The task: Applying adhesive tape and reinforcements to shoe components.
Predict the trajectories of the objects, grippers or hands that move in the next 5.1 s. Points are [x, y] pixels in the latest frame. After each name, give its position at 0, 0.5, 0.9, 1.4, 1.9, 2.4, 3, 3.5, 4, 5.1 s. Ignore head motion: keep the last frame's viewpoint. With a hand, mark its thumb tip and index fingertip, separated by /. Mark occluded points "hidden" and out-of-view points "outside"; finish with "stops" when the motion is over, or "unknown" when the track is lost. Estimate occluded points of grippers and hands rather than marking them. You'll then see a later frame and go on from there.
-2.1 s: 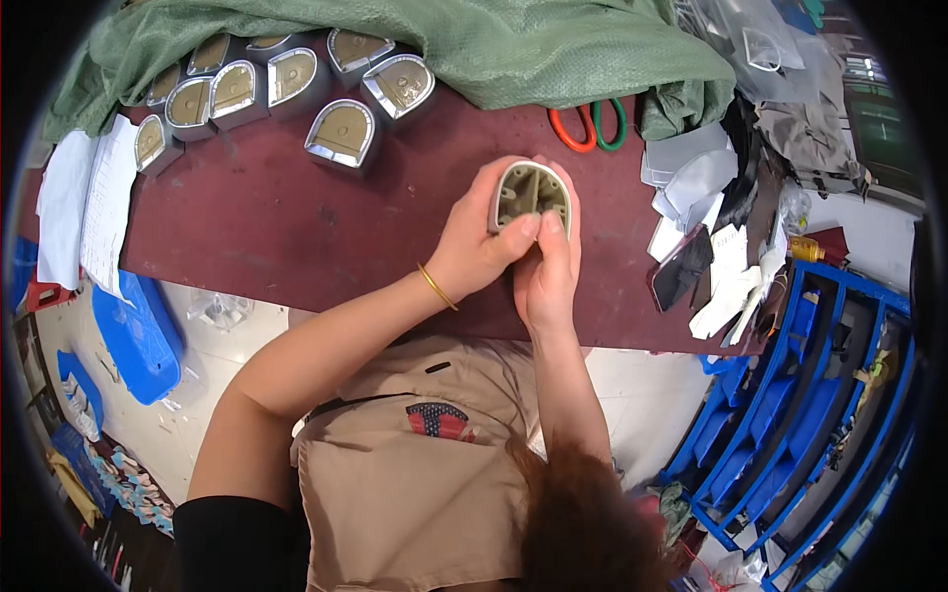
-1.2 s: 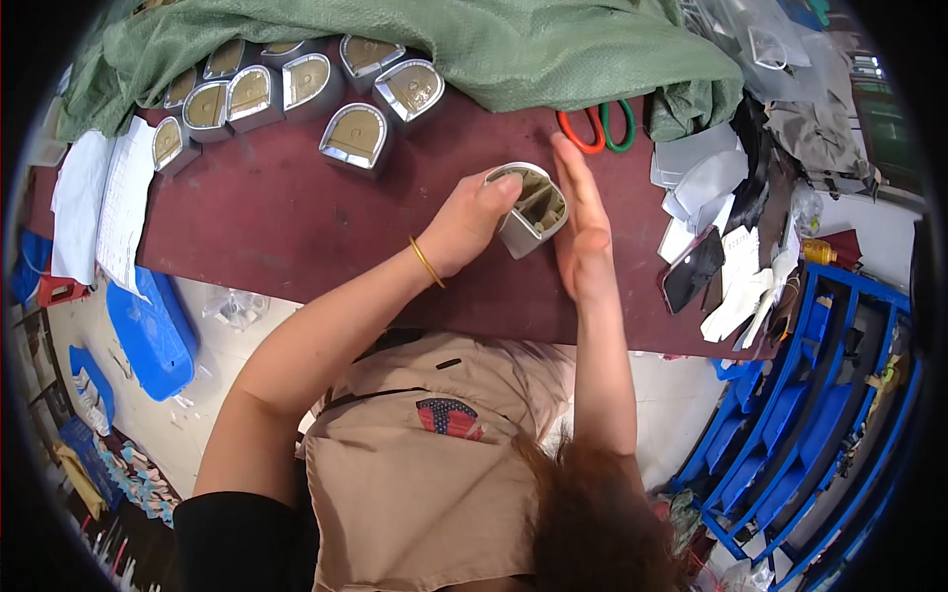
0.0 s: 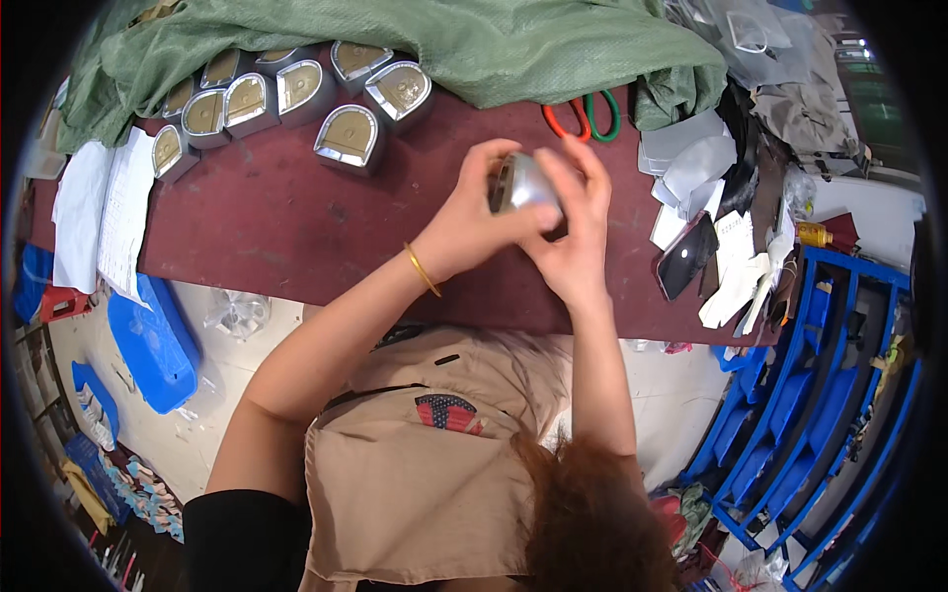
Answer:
silver-wrapped shoe heel: [526, 192] [507, 180] [507, 174] [505, 180] [513, 197] [520, 215] [533, 190] [523, 183] [520, 184] [559, 246]
left hand: [542, 206]/[516, 145] [492, 152]/[519, 145] [495, 156]/[515, 140] [504, 161]/[514, 142] [540, 199]/[534, 146] [533, 185]/[535, 157] [509, 165]/[527, 150] [511, 207]/[521, 147] [517, 213]/[520, 152] [500, 184]/[506, 145]
right hand: [512, 221]/[553, 151] [552, 178]/[528, 143] [544, 179]/[527, 142] [509, 184]/[519, 146] [557, 167]/[538, 164] [527, 201]/[517, 165] [499, 208]/[544, 156] [555, 161]/[548, 148] [540, 217]/[545, 164] [536, 256]/[596, 216]

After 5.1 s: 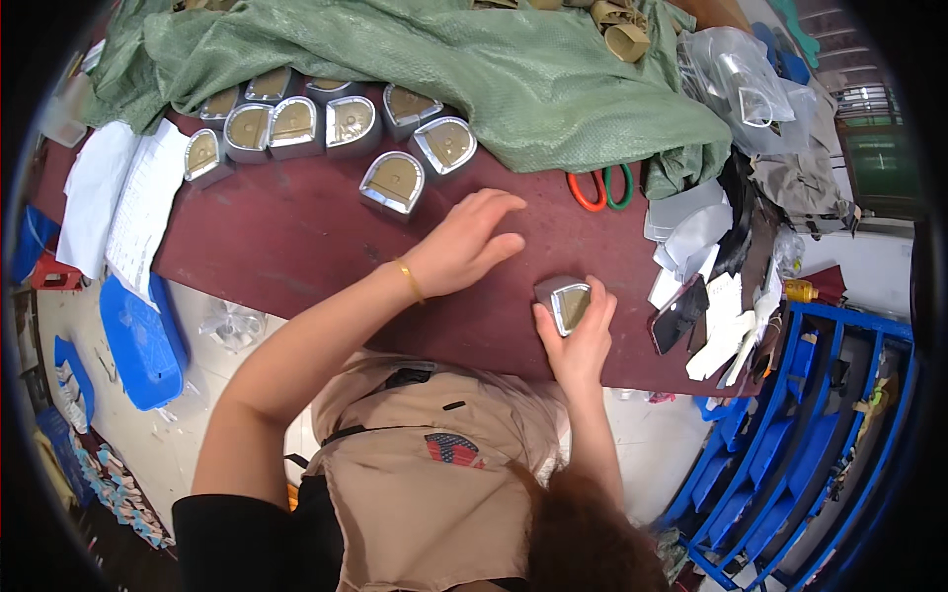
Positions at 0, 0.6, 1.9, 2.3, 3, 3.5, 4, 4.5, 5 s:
silver-wrapped shoe heel: [564, 303] [381, 258] [326, 241] [326, 243] [321, 174] [297, 144] stops
silver-wrapped shoe heel: [393, 185] [307, 231] [176, 184] stops
silver-wrapped shoe heel: [249, 130] [249, 130] [194, 131] stops
silver-wrapped shoe heel: [351, 124] [351, 124] [351, 124] [348, 125] [306, 111] [278, 103] stops
silver-wrapped shoe heel: [410, 108] [410, 108] [410, 108] [410, 108] [336, 95] stops
left hand: [514, 243]/[521, 207] [323, 254]/[328, 212] [307, 139]/[284, 80] [360, 142]/[354, 97] [320, 102]/[347, 79] [499, 154]/[515, 145] [636, 246]/[651, 238] [643, 224]/[660, 205] [642, 224]/[653, 194]
right hand: [538, 308]/[595, 275] [376, 275]/[393, 196] [319, 264]/[326, 197] [316, 265]/[324, 197] [334, 221]/[364, 152] [602, 235]/[608, 227] [655, 234]/[667, 234] [661, 238]/[670, 233] [650, 238]/[668, 234]

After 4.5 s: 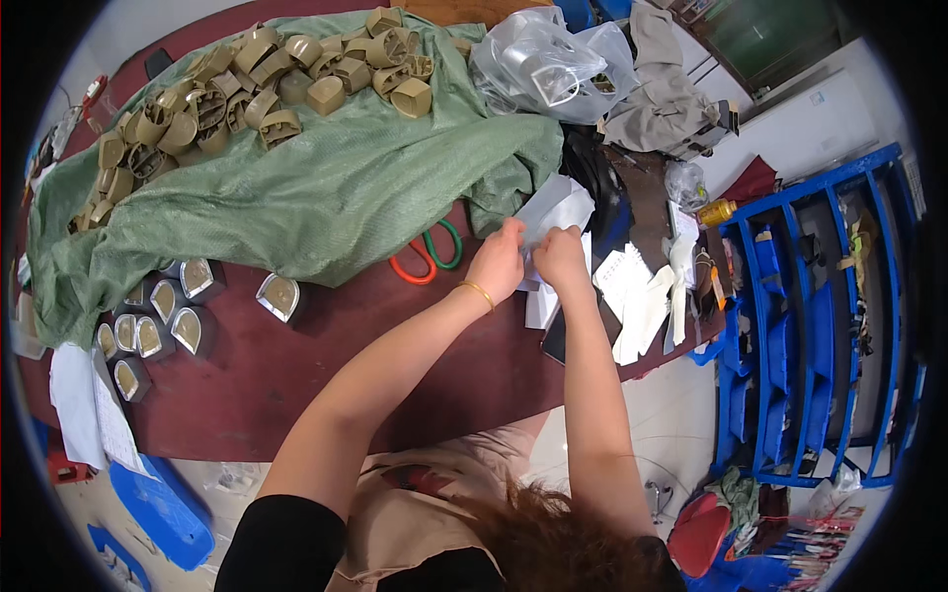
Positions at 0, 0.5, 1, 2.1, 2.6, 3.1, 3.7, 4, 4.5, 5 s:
silver covering strip: [551, 215] [550, 215] [548, 214] [453, 287] [595, 307] [465, 304] [472, 311] [479, 316] stops
tan plastic shoe heel: hidden hidden hidden hidden [259, 115] [460, 351] [469, 360] stops
left hand: [510, 252]/[518, 227] [511, 252]/[512, 217] [523, 254]/[518, 213] [429, 233]/[415, 257] [278, 131]/[260, 86] [404, 356]/[408, 328] [406, 381]/[421, 363] [422, 374]/[427, 367] [384, 505]/[384, 491] [439, 386]/[435, 367]
right hand: [539, 253]/[548, 243] [526, 260]/[544, 246] [535, 255]/[548, 252] [491, 270]/[488, 261] [639, 301]/[609, 236] [447, 382]/[473, 340] [455, 391]/[479, 347] [464, 396]/[484, 352] [462, 400]/[486, 358] [457, 392]/[483, 351]

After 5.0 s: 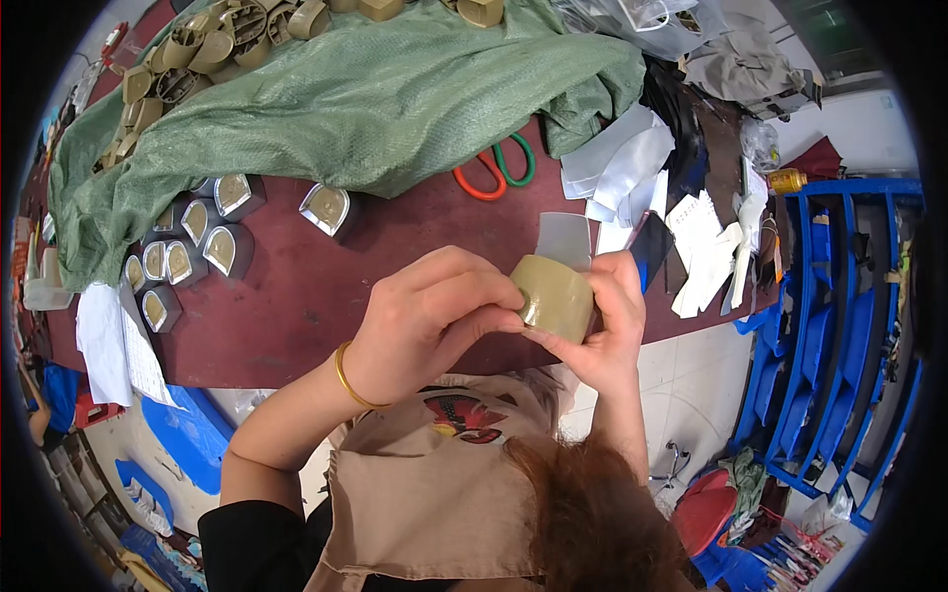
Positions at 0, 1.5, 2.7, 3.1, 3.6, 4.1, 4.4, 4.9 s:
silver covering strip: [564, 241] [506, 281] [513, 306] [480, 315] [461, 350] [451, 367] [468, 288] [426, 291]
tan plastic shoe heel: [552, 297] [373, 172] [466, 253] [439, 260] [459, 297] [449, 317] [436, 241] [482, 277]
left hand: [510, 320]/[510, 298] [321, 177]/[373, 143] [480, 275]/[454, 203] [392, 263]/[412, 192] [389, 365]/[477, 246] [367, 337]/[496, 288] [414, 269]/[452, 225] [458, 270]/[501, 244]
right hand: [524, 327]/[560, 283] [554, 264]/[538, 255] [497, 278]/[517, 274] [512, 323]/[526, 301] [494, 357]/[514, 335] [495, 348]/[506, 321] [500, 334]/[511, 307] [486, 280]/[503, 248]

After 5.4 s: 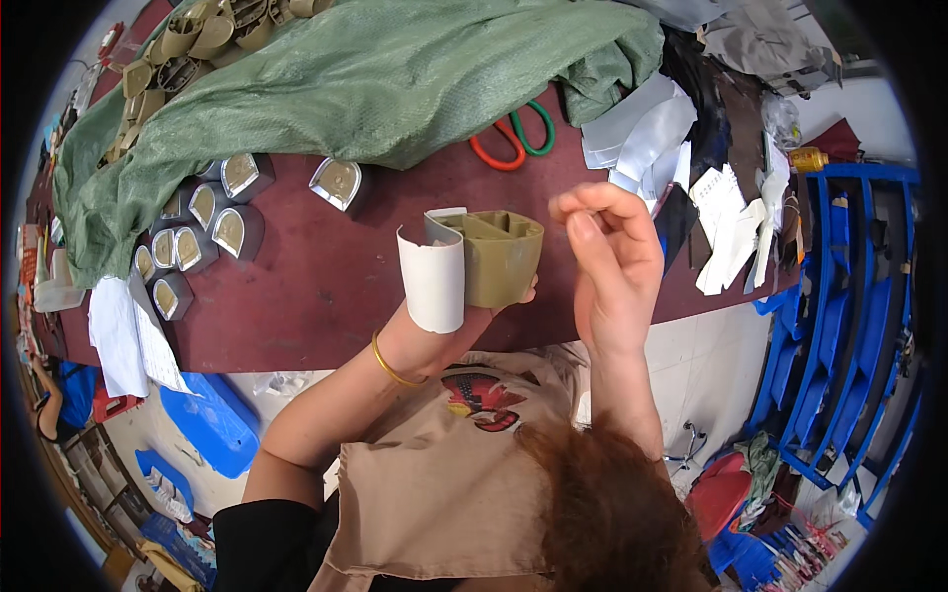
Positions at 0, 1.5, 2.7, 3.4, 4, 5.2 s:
silver covering strip: [432, 278] [417, 282] [436, 287] [465, 312] [480, 299] [420, 237]
tan plastic shoe heel: [498, 258] [480, 272] [488, 277] [508, 275] [452, 254] [501, 179]
left hand: [463, 242]/[522, 228] [448, 244]/[507, 238] [464, 264]/[509, 252] [530, 327]/[515, 267] [430, 296]/[474, 242] [444, 204]/[488, 165]
right hand: [572, 224]/[571, 186] [510, 280]/[511, 232] [503, 245]/[492, 239] [585, 188]/[537, 184] [524, 302]/[530, 287] [459, 340]/[449, 316]

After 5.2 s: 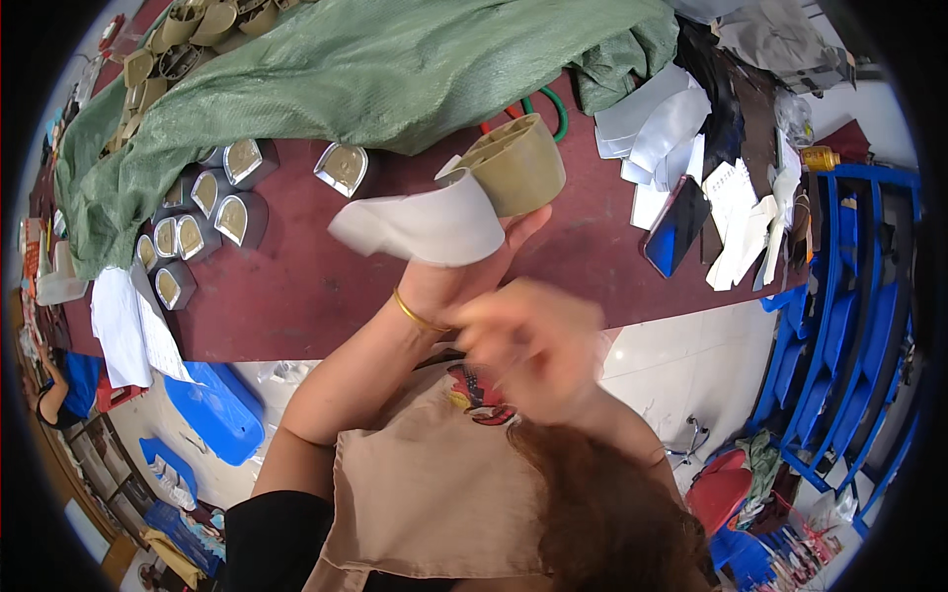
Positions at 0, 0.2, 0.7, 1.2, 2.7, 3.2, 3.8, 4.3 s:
silver covering strip: [430, 225] [460, 232] [450, 235] [456, 241] [497, 273] [474, 309] [502, 304] [472, 283]
tan plastic shoe heel: [514, 166] [522, 173] [499, 174] [489, 180] [452, 224] [447, 264] [493, 261] [495, 220]
left hand: [455, 190]/[501, 151] [495, 203]/[527, 191] [479, 223]/[497, 212] [496, 228]/[491, 204] [422, 264]/[454, 201] [365, 281]/[468, 231] [417, 249]/[495, 189] [485, 239]/[482, 203]
right hand: [469, 334]/[459, 308] [524, 228]/[514, 241] [514, 231]/[507, 243] [520, 219]/[504, 234] [548, 278]/[552, 270] [528, 285]/[541, 274] [517, 307]/[533, 306] [422, 360]/[464, 363]

